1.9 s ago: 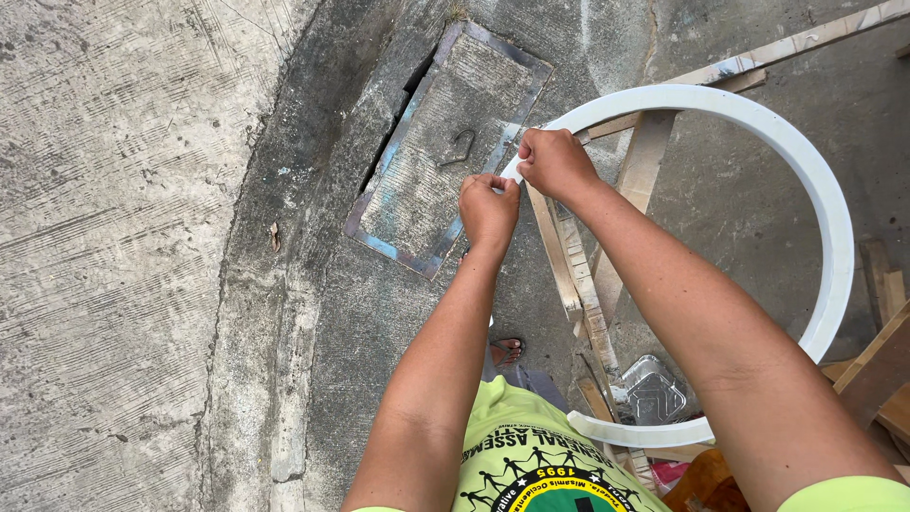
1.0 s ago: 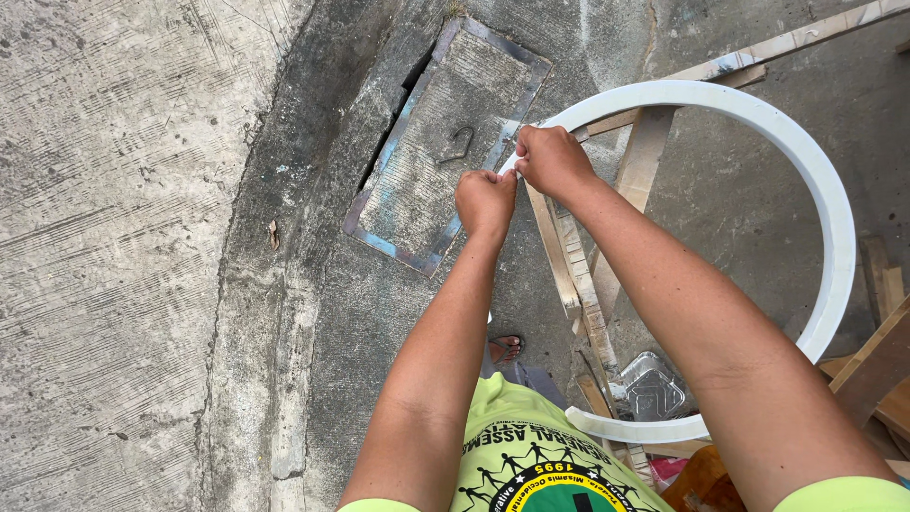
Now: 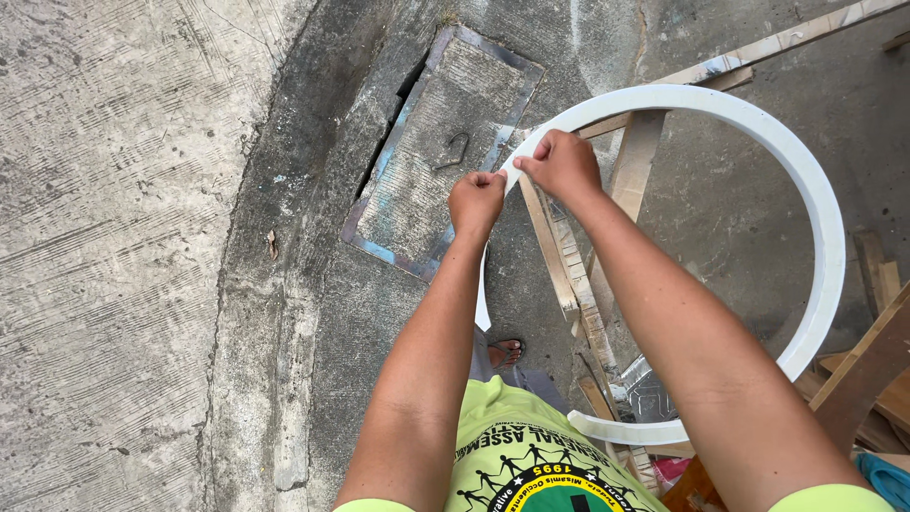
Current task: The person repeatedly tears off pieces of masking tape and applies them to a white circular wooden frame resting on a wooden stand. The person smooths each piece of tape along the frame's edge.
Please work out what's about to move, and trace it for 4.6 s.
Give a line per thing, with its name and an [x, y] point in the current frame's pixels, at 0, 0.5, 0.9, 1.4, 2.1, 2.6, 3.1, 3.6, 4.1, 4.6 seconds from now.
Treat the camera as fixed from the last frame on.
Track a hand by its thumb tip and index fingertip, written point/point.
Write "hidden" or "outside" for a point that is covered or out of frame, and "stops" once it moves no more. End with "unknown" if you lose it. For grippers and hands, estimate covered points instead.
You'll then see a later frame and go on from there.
left hand: [505, 176]/[500, 185] [500, 174]/[501, 181] [498, 174]/[498, 182] [507, 165]/[500, 191] [498, 185]/[500, 171] [712, 422]/[722, 417] outside outside outside outside
right hand: [524, 161]/[535, 160] [513, 181]/[534, 170] [512, 185]/[538, 166] [528, 160]/[551, 159] [575, 224]/[583, 228] [706, 427]/[709, 429] outside outside outside outside

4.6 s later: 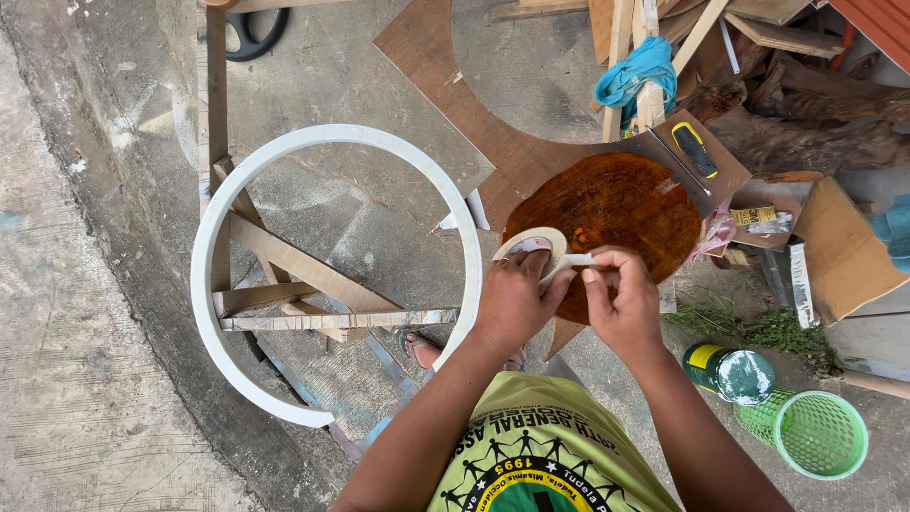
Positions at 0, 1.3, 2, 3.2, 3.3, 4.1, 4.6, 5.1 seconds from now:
masking tape roll: [530, 257] [540, 249] [550, 246] [576, 254] stops
small piece of masking tape: [577, 260] [593, 274] [626, 254] [298, 380] [275, 389] [220, 360] [228, 369] [237, 366]
left hand: [566, 275]/[548, 257] [577, 285]/[564, 260] [586, 281]/[571, 257] [299, 392]/[304, 399] [274, 398]/[276, 401] [222, 390]/[229, 390] [226, 378]/[235, 379] [244, 369]/[244, 373]
right hand: [590, 273]/[597, 261] [590, 268]/[591, 266] [619, 258]/[622, 245] [309, 373]/[294, 363] [288, 373]/[279, 375] [226, 361]/[220, 361] [231, 365]/[222, 362] [235, 362]/[226, 360]

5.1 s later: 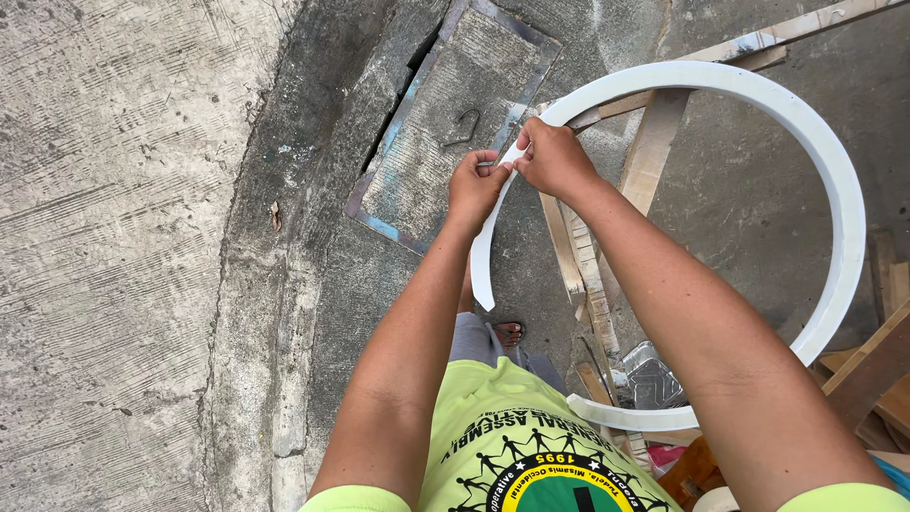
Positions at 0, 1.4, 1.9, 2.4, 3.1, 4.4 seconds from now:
left hand: [510, 165]/[496, 157] [509, 162]/[496, 157] [504, 158]/[495, 156] [493, 149]/[497, 156] [505, 158]/[497, 157] [509, 167]/[498, 158]

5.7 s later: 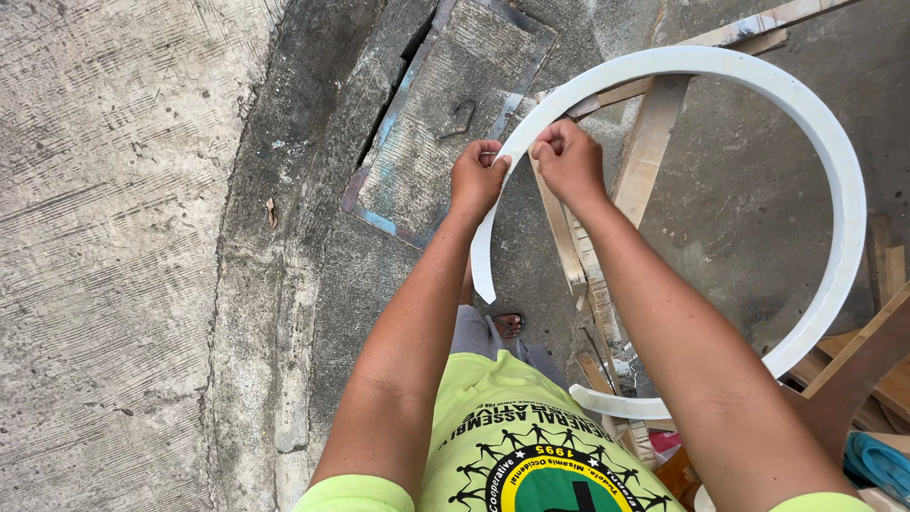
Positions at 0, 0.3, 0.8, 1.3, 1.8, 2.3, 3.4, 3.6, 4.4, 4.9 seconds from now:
left hand: [506, 160]/[499, 149] [508, 159]/[499, 148] [506, 160]/[502, 139] [486, 145]/[500, 146] [501, 143]/[503, 146] [504, 150]/[500, 146] [503, 149]/[500, 147] [502, 154]/[499, 147] [502, 159]/[499, 146] [508, 167]/[499, 145]
right hand: [544, 146]/[541, 142] [516, 159]/[523, 156] [522, 158]/[520, 162] [525, 153]/[523, 157] [519, 154]/[516, 157] stops

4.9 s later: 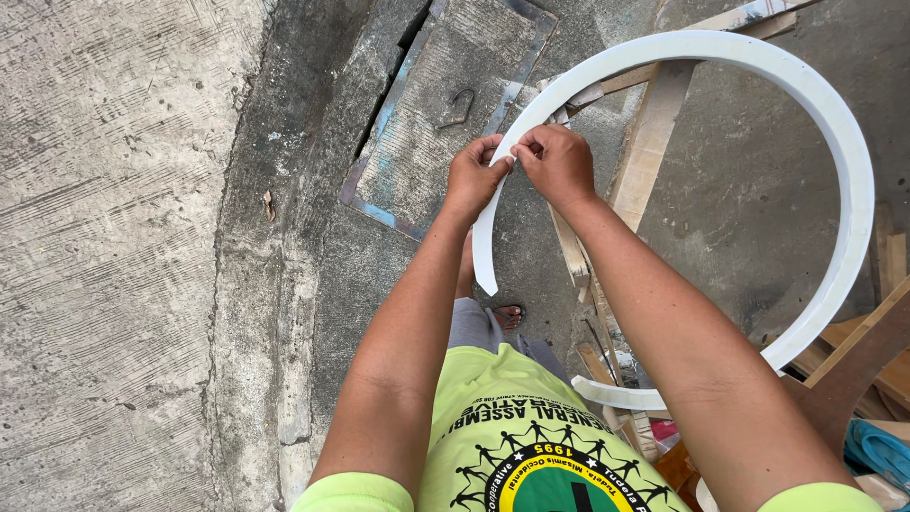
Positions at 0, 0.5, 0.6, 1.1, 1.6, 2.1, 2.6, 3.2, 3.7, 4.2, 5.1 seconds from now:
left hand: [511, 159]/[502, 136] [515, 140]/[505, 133] [521, 142]/[512, 132] [523, 141]/[512, 137] [523, 140]/[510, 135] [518, 166]/[508, 140] [517, 139]/[503, 145] [527, 144]/[504, 125] [524, 146]/[501, 127] [518, 135]/[510, 123] [513, 141]/[503, 126]
right hand: [519, 149]/[522, 148] [552, 150]/[552, 144] [551, 161]/[550, 156] [582, 195]/[580, 191] [590, 225]/[588, 222] [619, 246]/[617, 242] [640, 259]/[638, 254] [645, 265]/[642, 259] [644, 269]/[642, 264] [612, 243]/[612, 235] [517, 146]/[518, 143]

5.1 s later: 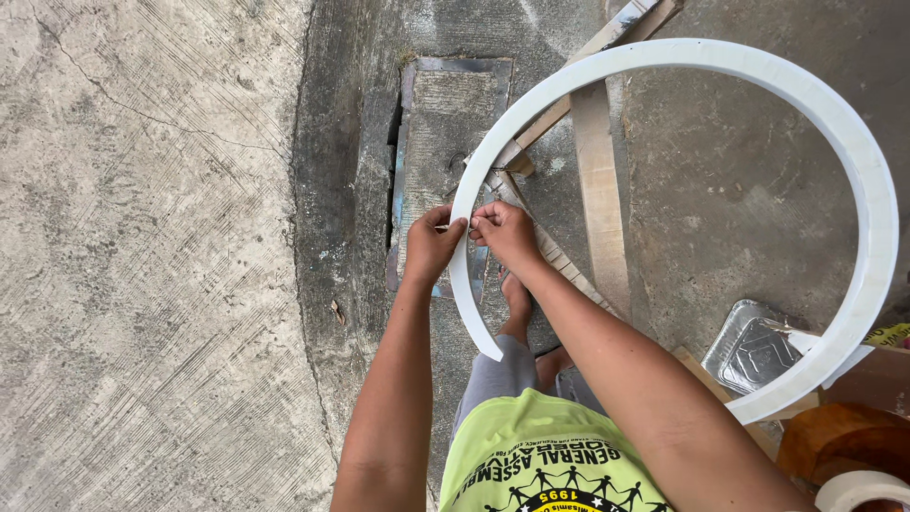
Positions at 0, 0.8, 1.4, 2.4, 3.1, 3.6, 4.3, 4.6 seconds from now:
masking tape roll: [867, 498] [867, 498] [867, 498] [867, 498] [867, 498] [867, 498] [871, 496] outside
left hand: [465, 219]/[456, 207] [463, 220]/[457, 208] [465, 219]/[457, 208] [457, 220]/[455, 216] [473, 249]/[448, 216] [481, 271]/[446, 255] outside outside
right hand: [473, 220]/[473, 217] [472, 220]/[472, 218] [471, 220]/[472, 218] [470, 228]/[469, 226] [497, 250]/[493, 246] [703, 373]/[697, 360] outside outside

